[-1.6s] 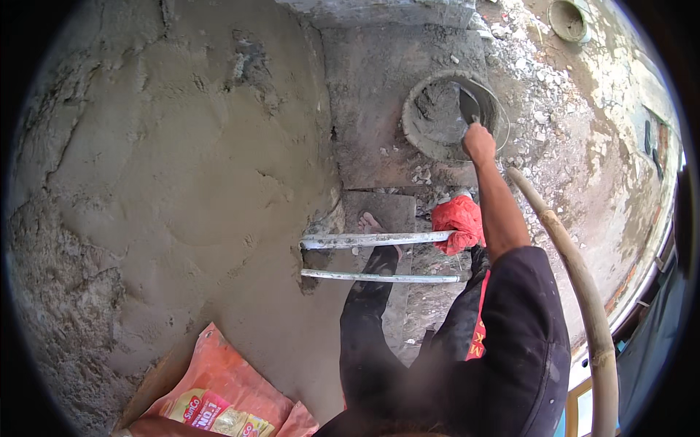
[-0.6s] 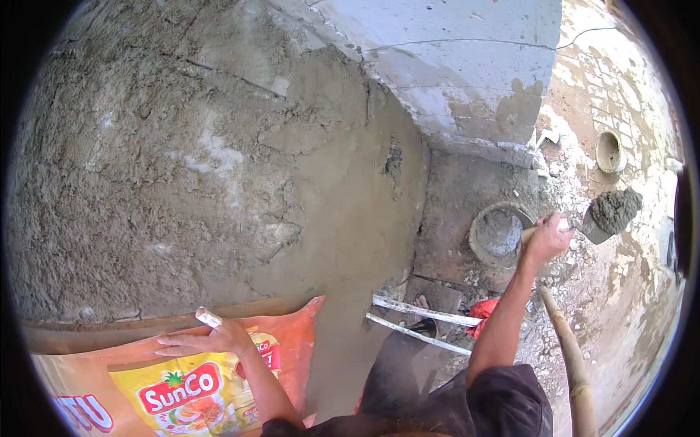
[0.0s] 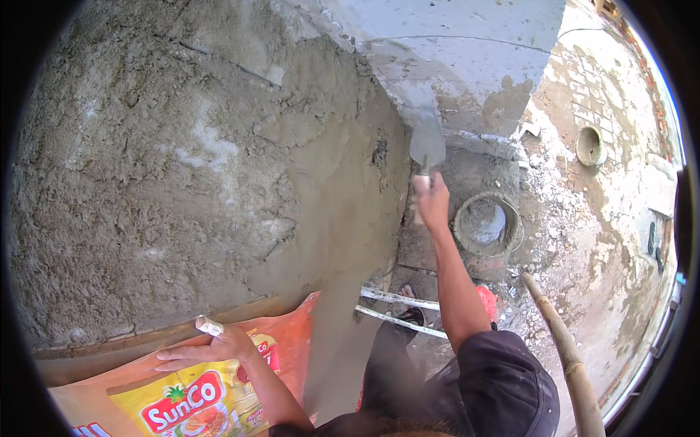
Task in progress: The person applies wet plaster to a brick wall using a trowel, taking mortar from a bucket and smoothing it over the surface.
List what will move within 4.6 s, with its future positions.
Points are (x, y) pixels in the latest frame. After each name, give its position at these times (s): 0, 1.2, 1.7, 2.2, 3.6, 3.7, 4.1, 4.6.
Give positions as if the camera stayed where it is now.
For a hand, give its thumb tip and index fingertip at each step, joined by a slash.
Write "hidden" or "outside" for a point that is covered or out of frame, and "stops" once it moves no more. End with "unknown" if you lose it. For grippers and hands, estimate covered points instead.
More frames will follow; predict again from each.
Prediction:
metal trowel with wooden handle: (427, 153) (505, 231) (510, 226) (479, 243) (259, 110) (323, 105) (511, 224) (472, 236)
right hand: (412, 177)/(414, 180) (507, 245)/(510, 249) (512, 239)/(515, 239) (479, 255)/(483, 251) (282, 141)/(291, 124) (314, 166)/(323, 147) (513, 244)/(515, 245) (481, 256)/(484, 256)

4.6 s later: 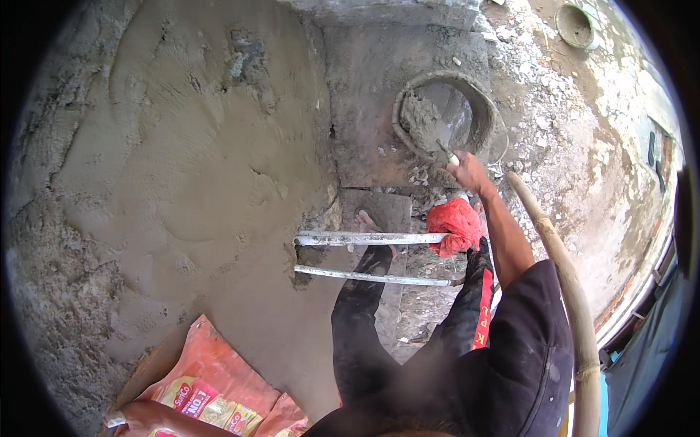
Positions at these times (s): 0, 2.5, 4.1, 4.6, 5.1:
metal trowel with wooden handle: (433, 138) (437, 142) (482, 123) (440, 143) (506, 39)
right hand: (451, 166)/(455, 164) (447, 175)/(450, 175) (495, 142)/(497, 146) (454, 175)/(458, 172) (453, 128)/(450, 125)

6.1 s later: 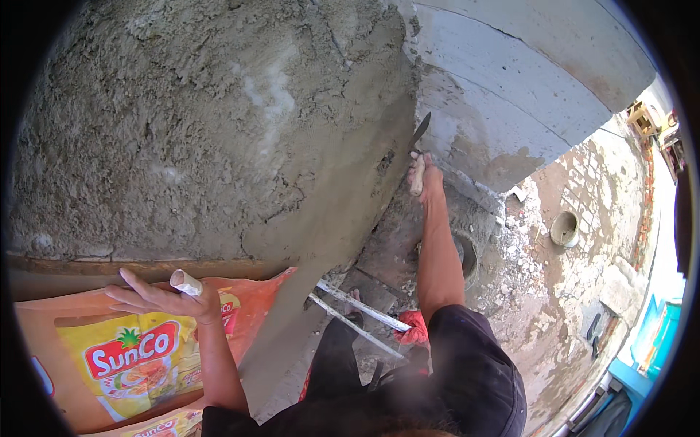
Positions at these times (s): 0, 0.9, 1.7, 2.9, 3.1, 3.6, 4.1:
metal trowel with wooden handle: (420, 140) (395, 68) (381, 126) (358, 151) (331, 210) (481, 272) (437, 399)
left hand: (173, 273)/(121, 267) (171, 276)/(121, 267) (165, 281)/(120, 273) (170, 277)/(119, 268) (177, 274)/(126, 262) (200, 297)/(152, 267) (425, 324)/(429, 331)
right hand: (426, 154)/(412, 156) (400, 72)/(389, 84) (373, 141)/(375, 150) (344, 185)/(346, 184) (327, 244)/(336, 235) (468, 299)/(466, 304) (430, 397)/(440, 395)

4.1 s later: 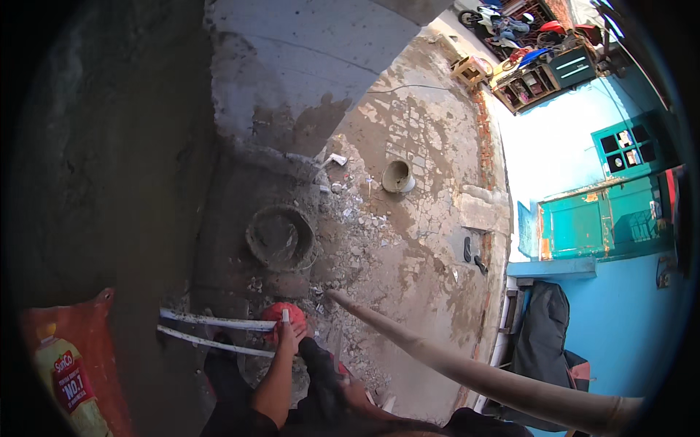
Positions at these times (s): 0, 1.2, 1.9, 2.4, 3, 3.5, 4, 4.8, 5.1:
metal trowel with wooden handle: (346, 377) (311, 272) (266, 227) (285, 257) (270, 245) (277, 228) (269, 261) (277, 256) (254, 283)
left hand: (282, 311)/(292, 317) (271, 309)/(258, 299) (288, 353)/(293, 343) (288, 348)/(289, 339) (280, 346)/(282, 340) (288, 342)/(284, 337) (286, 337)/(285, 330) (278, 335)/(279, 325) (277, 340)/(279, 331)
right hand: (337, 379)/(345, 371) (306, 272)/(306, 273) (266, 237)/(269, 235) (294, 270)/(296, 268) (275, 250)/(284, 250) (286, 235)/(290, 236) (282, 273)/(285, 272) (283, 279)/(286, 277) (262, 287)/(262, 292)

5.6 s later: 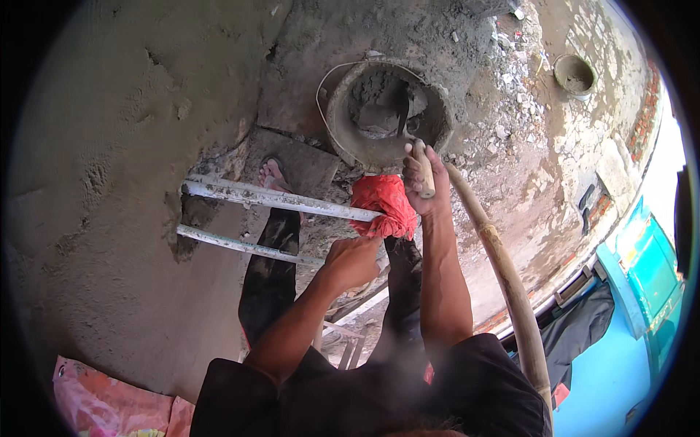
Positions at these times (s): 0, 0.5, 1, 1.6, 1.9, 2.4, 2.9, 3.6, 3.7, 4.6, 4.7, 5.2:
metal trowel with wooden handle: (407, 126) (406, 123) (435, 151) (485, 239) (370, 342) (359, 401) outside hidden hidden (325, 394) (316, 410) outside
mortar bucket with wire handle: (388, 115) (388, 115) (388, 115) (448, 210) outside outside outside (261, 435) (257, 431) outside outside outside
left hand: (376, 259)/(376, 242) (361, 209)/(347, 186) (344, 127)/(311, 122) (403, 207)/(383, 213) outside/(312, 436) outside outside (213, 422)/(228, 422) (214, 420)/(226, 417) outside/(260, 436) outside (231, 423)/(246, 420)
right hand: (430, 144)/(411, 142) (419, 128)/(410, 139) (439, 206)/(447, 192) (482, 293)/(494, 276) (405, 357)/(411, 336) (372, 412)/(384, 392) outside unknown

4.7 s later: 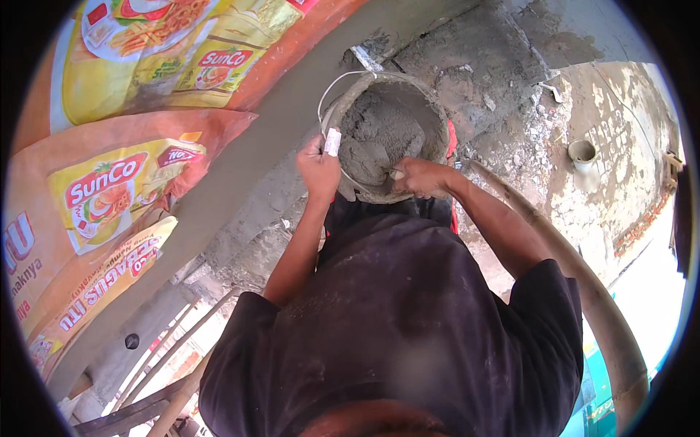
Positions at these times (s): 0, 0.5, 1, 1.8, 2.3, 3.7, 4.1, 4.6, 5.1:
metal trowel with wooden handle: (378, 166) (410, 132) (593, 84) (405, 143) (431, 169) (433, 31) (391, 138) (414, 165) (458, 131)
mortar bucket with wire handle: (385, 137) (377, 116) (356, 114) (424, 122) (460, 131) (369, 119) (412, 129) (446, 134) (399, 124)
left hand: (333, 132)/(335, 150) (318, 121)/(325, 133) (297, 112)/(301, 124) (390, 95)/(373, 112) (435, 101)/(407, 120) (316, 118)/(319, 131) (371, 99)/(355, 119) (416, 94)/(385, 122) (341, 106)/(335, 131)
right hand: (399, 191)/(404, 187) (416, 168)/(422, 174) (553, 36)/(546, 43) (437, 159)/(438, 159) (432, 192)/(440, 198) (416, 74)/(424, 75) (424, 160)/(427, 159) (420, 195)/(427, 197) (452, 175)/(457, 179)

